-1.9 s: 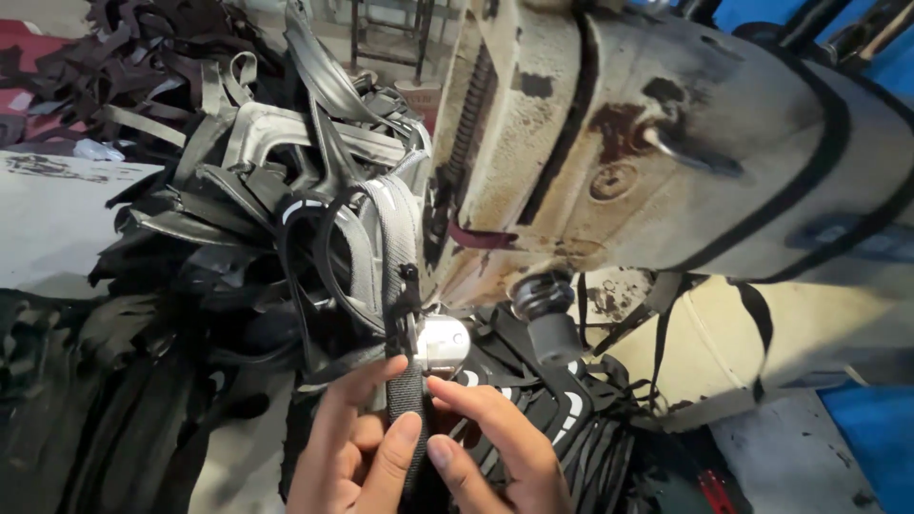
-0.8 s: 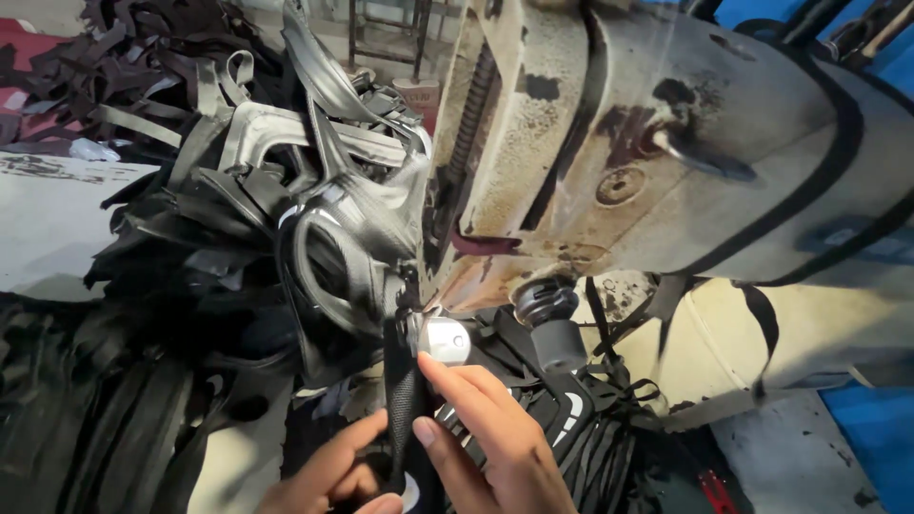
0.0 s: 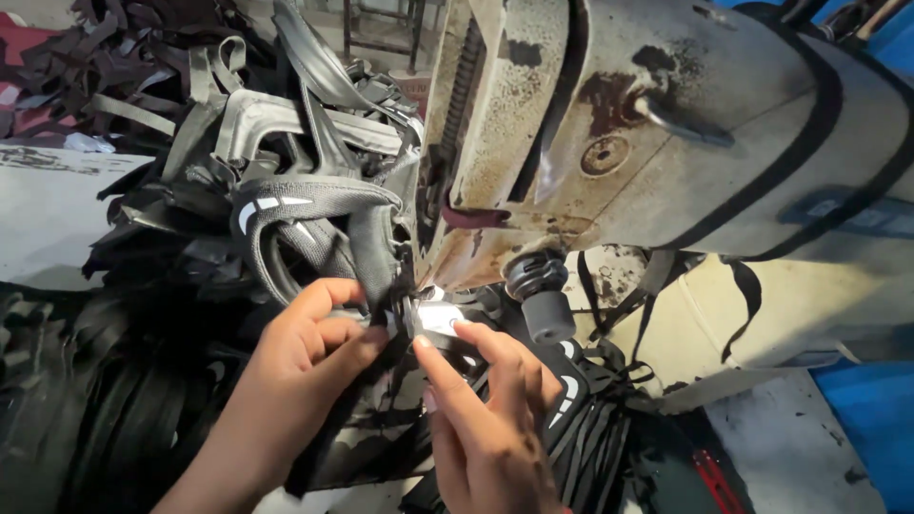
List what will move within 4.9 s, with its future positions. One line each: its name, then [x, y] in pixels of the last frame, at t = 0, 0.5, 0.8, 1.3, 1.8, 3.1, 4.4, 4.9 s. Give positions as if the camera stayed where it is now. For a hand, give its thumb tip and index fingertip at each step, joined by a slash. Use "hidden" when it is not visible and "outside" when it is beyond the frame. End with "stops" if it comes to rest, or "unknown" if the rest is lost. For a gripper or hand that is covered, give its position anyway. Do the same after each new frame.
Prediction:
black V-shaped sandal strap with white marks: [383, 321] [390, 335] [391, 328] [377, 323] [379, 333] [385, 269] [383, 214] hidden
tangled heap of black sandal straps: [257, 171] [257, 171] [257, 171] [257, 171] [257, 171] [257, 171] [257, 196] [275, 217]
left hand: [375, 342]/[382, 304] [399, 372]/[393, 364] [392, 359]/[379, 357] [376, 343]/[379, 336] [368, 366]/[360, 348] [397, 459]/[393, 446] [320, 274]/[257, 194] [355, 336]/[348, 272]
right hand: [431, 407]/[416, 346] [444, 409]/[430, 337] [471, 440]/[468, 389] [787, 374]/[839, 357] [803, 373]/[827, 356] [420, 423]/[408, 362] [524, 466]/[525, 453] [519, 470]/[517, 453]

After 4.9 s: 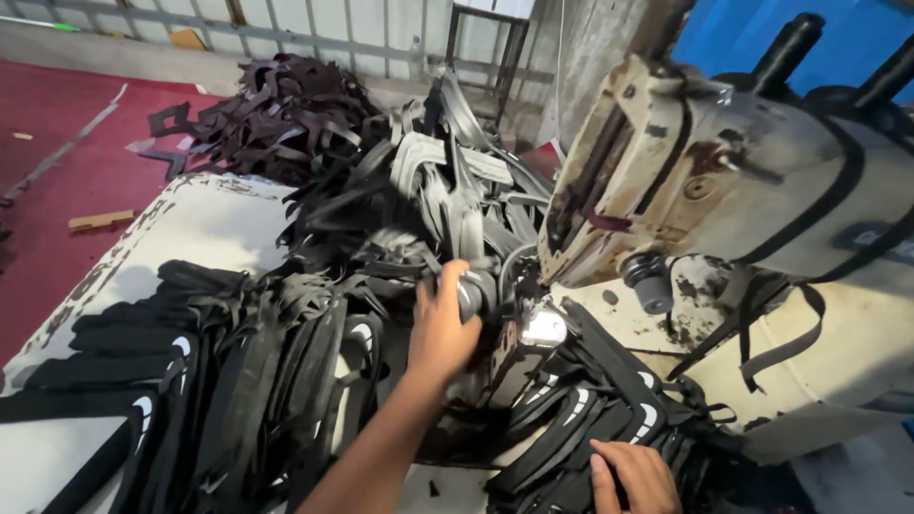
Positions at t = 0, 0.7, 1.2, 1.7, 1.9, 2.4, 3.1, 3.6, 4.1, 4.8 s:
black V-shaped sandal strap with white marks: hidden hidden hidden hidden hidden hidden [446, 216] [408, 236] stops
tangled heap of black sandal straps: [421, 214] [434, 186] [425, 184] [431, 190] [421, 187] [426, 182] [444, 189] [429, 173] stops
black V-shaped sandal strap with white marks: [543, 385] [543, 385] [543, 385] [543, 385] [543, 385] [543, 385] [543, 385] [543, 385] [546, 410] [553, 435]
left hand: [463, 322]/[464, 267] [441, 261]/[434, 217] [439, 281]/[406, 234] [435, 307]/[404, 279] [438, 278]/[404, 249] [445, 255]/[419, 214] [435, 279]/[399, 210] [497, 407]/[498, 388] [528, 445]/[520, 418] [548, 492]/[550, 470]
right hand: [597, 463]/[596, 447] [613, 459]/[611, 449] [610, 462]/[607, 452] [609, 458]/[608, 447] [607, 459]/[604, 449] [605, 457]/[602, 447] [604, 455]/[601, 447] [615, 462]/[614, 445] [563, 403]/[559, 369] [577, 447]/[573, 412]

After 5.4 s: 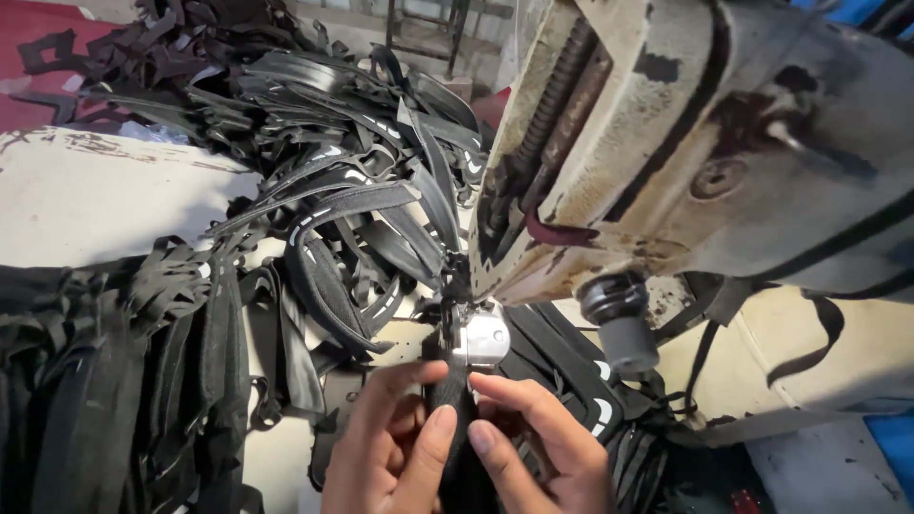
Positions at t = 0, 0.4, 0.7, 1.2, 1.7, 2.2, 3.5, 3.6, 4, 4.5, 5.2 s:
black V-shaped sandal strap with white marks: [454, 428] [450, 414] [447, 414] [453, 409] [431, 423] [448, 407] [436, 416] [435, 405] [436, 324] [429, 332] [437, 325]
left hand: [441, 427]/[430, 369] [437, 385]/[430, 330] [434, 387]/[439, 332] [428, 357]/[437, 326] [423, 369]/[432, 312] [430, 336]/[438, 304] [406, 480]/[416, 401] [404, 452]/[416, 380] [417, 337]/[433, 296] [407, 358]/[413, 333] [430, 349]/[433, 330]
right hand: [479, 439]/[472, 386] [473, 406]/[463, 359] [464, 417]/[456, 362] [472, 409]/[468, 363] [477, 414]/[464, 375] [468, 407]/[467, 362] [464, 407]/[459, 346] [467, 406]/[459, 348] [476, 385]/[463, 341] [473, 407]/[471, 337] [868, 406]/outside

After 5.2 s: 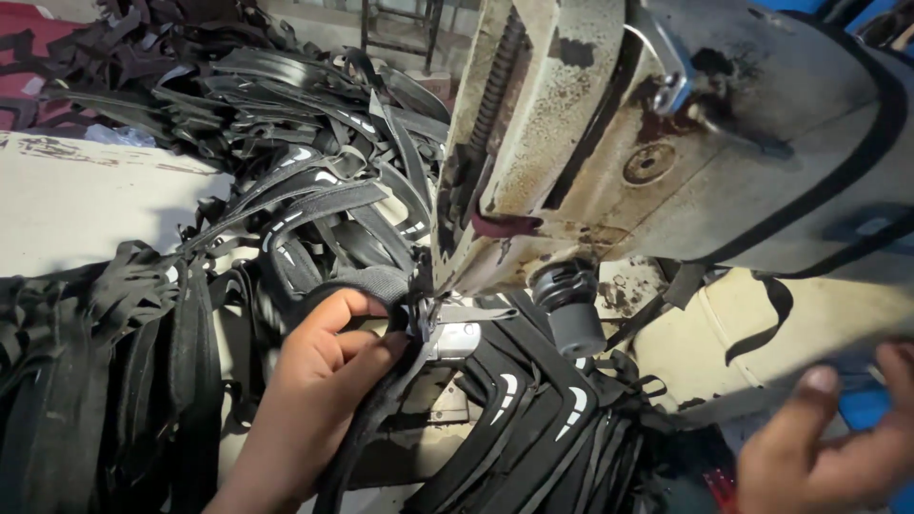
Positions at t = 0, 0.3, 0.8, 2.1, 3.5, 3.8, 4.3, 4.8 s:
black V-shaped sandal strap with white marks: [400, 323] [392, 327] [392, 321] [403, 267] [359, 282] [359, 282] hidden hidden
black V-shaped sandal strap with white marks: [574, 403] [574, 403] [574, 403] [574, 403] [430, 399] [427, 408] [419, 415] [410, 382]
left hand: [393, 346]/[397, 327] [383, 350]/[393, 326] [385, 348]/[394, 322] [412, 390]/[400, 332] [422, 406]/[412, 349] [414, 383]/[406, 326] [408, 469]/[394, 389] [397, 424]/[401, 312]
right hand: [811, 380]/[863, 365] [770, 382]/[826, 366] [720, 387]/[761, 358] [444, 398]/[428, 344] [449, 426]/[446, 368] [443, 399]/[431, 344] [439, 404]/[430, 344] [438, 414]/[430, 346]

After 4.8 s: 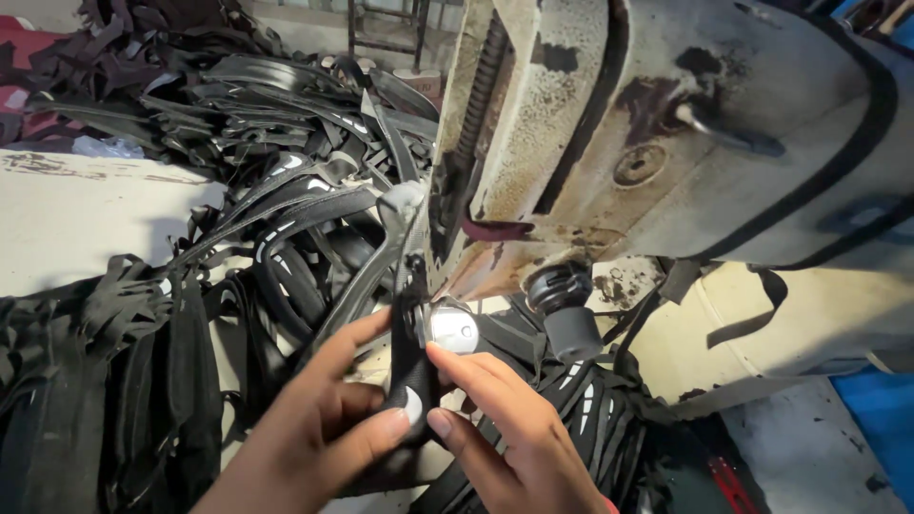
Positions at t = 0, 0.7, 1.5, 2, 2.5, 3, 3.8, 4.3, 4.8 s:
black V-shaped sandal strap with white marks: [410, 397] [398, 333] [403, 323] [398, 328] [398, 318] [387, 287] [333, 258] [327, 253] [327, 253]
black V-shaped sandal strap with white marks: hidden hidden hidden hidden hidden hidden hidden [258, 350] [423, 467]
left hand: [398, 437]/[399, 320] [388, 367]/[403, 354] [397, 350]/[411, 338] [384, 370]/[392, 346] [405, 372]/[397, 351] [414, 483]/[380, 412] [389, 332]/[397, 296] [276, 375]/[265, 346] [336, 486]/[312, 503]
right hand: [440, 428]/[430, 356] [447, 407]/[442, 335] [850, 375]/[910, 362] [836, 363]/[875, 349] [436, 429]/[431, 354] [435, 425]/[421, 353] [414, 456]/[418, 370] [449, 488]/[438, 438] [456, 450]/[401, 467]

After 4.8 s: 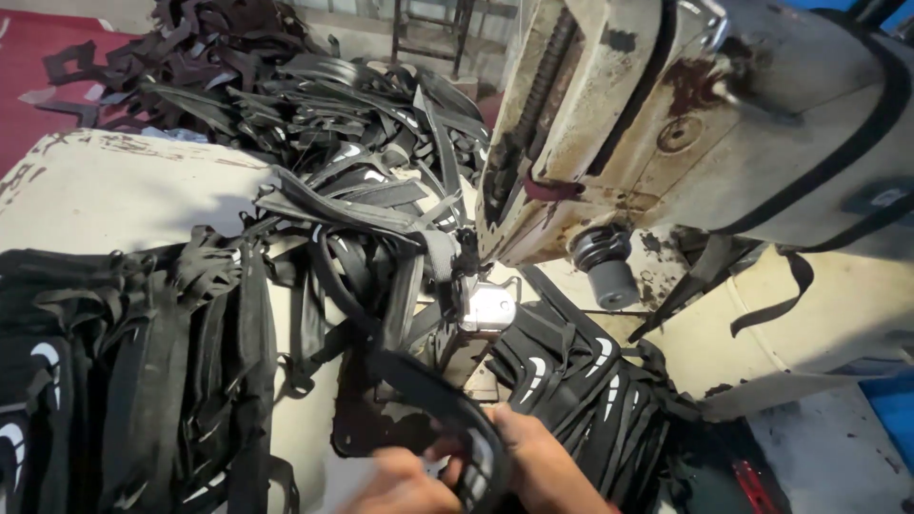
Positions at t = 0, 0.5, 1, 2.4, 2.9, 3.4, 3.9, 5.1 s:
black V-shaped sandal strap with white marks: [464, 435] [468, 474] [479, 381] [462, 312] [456, 296] [451, 283] [450, 279] [445, 269]
left hand: [378, 453]/[357, 464] [435, 460]/[454, 456] [460, 352]/[452, 314] [444, 315]/[451, 263] [442, 328]/[436, 307] [451, 318]/[447, 293] [447, 321]/[444, 295] [446, 427]/[430, 373]
right hand: [501, 413]/[448, 428] [483, 503]/[469, 467] [499, 383]/[487, 341] [491, 361]/[485, 307] [498, 359]/[494, 291] [637, 369]/[635, 339] [821, 363]/[874, 346] [491, 370]/[486, 308]

